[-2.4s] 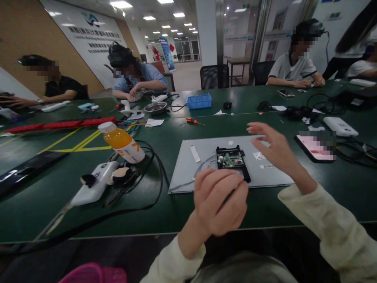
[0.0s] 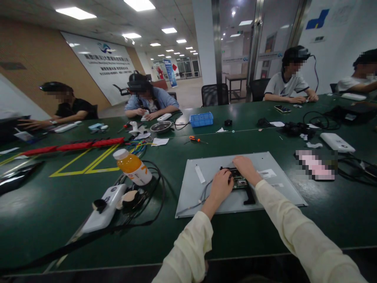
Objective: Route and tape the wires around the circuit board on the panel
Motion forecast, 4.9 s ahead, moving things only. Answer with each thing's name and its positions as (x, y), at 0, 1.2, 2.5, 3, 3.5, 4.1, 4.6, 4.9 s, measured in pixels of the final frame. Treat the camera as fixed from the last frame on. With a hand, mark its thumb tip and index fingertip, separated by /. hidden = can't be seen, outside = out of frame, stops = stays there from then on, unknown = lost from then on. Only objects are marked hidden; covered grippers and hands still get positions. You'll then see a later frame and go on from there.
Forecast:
short white tape piece: (260, 173) (260, 173) (258, 174) (251, 175) stops
left hand: (232, 178)/(233, 175) (231, 177)/(233, 173) (232, 176)/(235, 172) (234, 177)/(238, 172) (245, 186)/(251, 180) (245, 188)/(251, 183) stops
right hand: (235, 162)/(235, 165) (237, 168)/(233, 168) (259, 172)/(257, 172) (254, 177)/(253, 177) (254, 180)/(253, 182) (252, 180)/(249, 177) (253, 183)/(248, 179) (252, 182)/(250, 180)

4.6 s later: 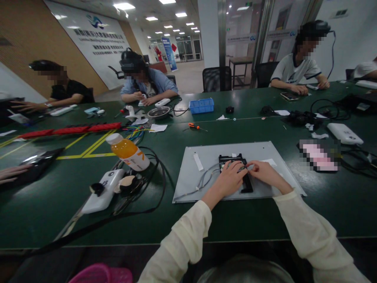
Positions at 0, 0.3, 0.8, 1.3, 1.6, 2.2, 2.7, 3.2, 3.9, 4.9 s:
long white tape strip: (199, 162) (199, 162) (199, 162) (199, 162) (199, 162) (199, 162) (199, 162) (197, 160) (204, 159) (206, 172)
left hand: (243, 177)/(248, 173) (242, 178)/(248, 173) (242, 176)/(249, 167) (242, 175)/(248, 164) (242, 175)/(249, 166) (242, 177)/(248, 172) (241, 173)/(247, 166) (196, 159)/(196, 151) (197, 154)/(198, 154) (210, 180)/(212, 175)
right hand: (250, 172)/(246, 168) (250, 172)/(247, 169) (251, 170)/(249, 170) (253, 165)/(252, 165) (251, 167)/(250, 168) (249, 171)/(248, 170) (251, 164)/(250, 163) (250, 164)/(248, 165) (250, 163)/(247, 164) (217, 206)/(212, 188)

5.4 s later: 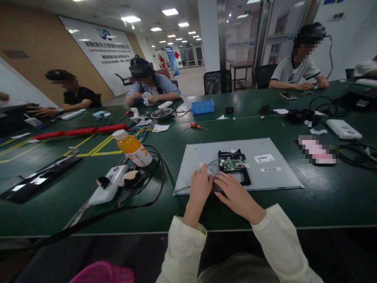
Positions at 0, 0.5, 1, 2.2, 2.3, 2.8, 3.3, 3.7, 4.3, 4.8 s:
short white tape piece: (247, 166) (247, 166) (247, 166) (247, 166) (247, 166) (248, 164) (260, 146) hidden hidden hidden
small white tape square: (233, 151) (233, 151) (233, 151) (233, 151) (233, 151) (233, 151) (233, 151) (233, 151) (233, 150) (245, 143)
left hand: (210, 175)/(210, 168) (208, 175)/(209, 172) (209, 176)/(209, 171) (226, 188)/(231, 183) (226, 189)/(231, 183) (227, 190)/(231, 185) stops
right hand: (218, 193)/(212, 181) (222, 193)/(214, 183) (227, 192)/(218, 184) (231, 189)/(223, 187) (235, 186)/(227, 182) (250, 169)/(246, 162) (263, 149)/(259, 146) (246, 152)/(240, 148) (234, 152)/(234, 152) (248, 143)/(245, 144)

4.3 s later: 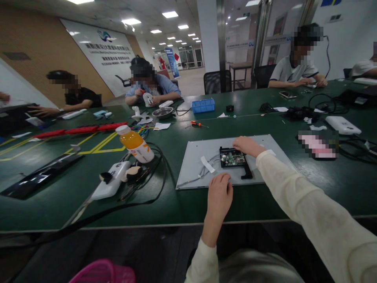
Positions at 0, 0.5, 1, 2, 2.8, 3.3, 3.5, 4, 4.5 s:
long white tape strip: (207, 164) (207, 164) (207, 164) (197, 152) stops
small white tape square: (234, 145) (245, 139) (246, 142) stops
left hand: (229, 184)/(234, 178) (229, 184)/(234, 179) (229, 184)/(234, 179) (229, 184)/(234, 178) (231, 184)/(235, 178) (225, 145)/(227, 140) (219, 146)/(221, 141) (224, 150)/(226, 145) (224, 150)/(226, 146)
right hand: (234, 147)/(235, 148) (248, 139)/(246, 140) (218, 167)/(213, 161) (204, 158)/(201, 155) (252, 143)/(249, 140) (248, 146)/(244, 141) (247, 148)/(242, 143) (246, 148)/(241, 144) (245, 142)/(246, 145)

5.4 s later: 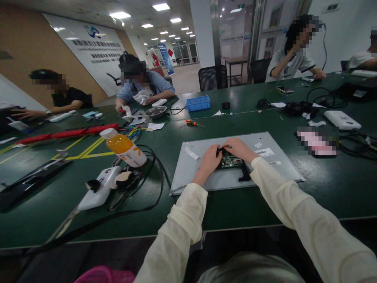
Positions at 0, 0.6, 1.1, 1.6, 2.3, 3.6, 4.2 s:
short white tape piece: (258, 145) (258, 145) (258, 145) (258, 145) (258, 145) (255, 148) (250, 150)
left hand: (220, 152)/(222, 147) (212, 125)/(211, 120) (226, 120)/(230, 121) (232, 127)/(233, 127) (231, 125)/(232, 127) (234, 152)/(239, 149) (233, 154)/(240, 151)
right hand: (225, 148)/(222, 148) (216, 142)/(211, 147) (186, 182)/(190, 184) (188, 184)/(188, 184) (194, 183)/(193, 187) (261, 146)/(258, 145) (253, 149)/(251, 149)

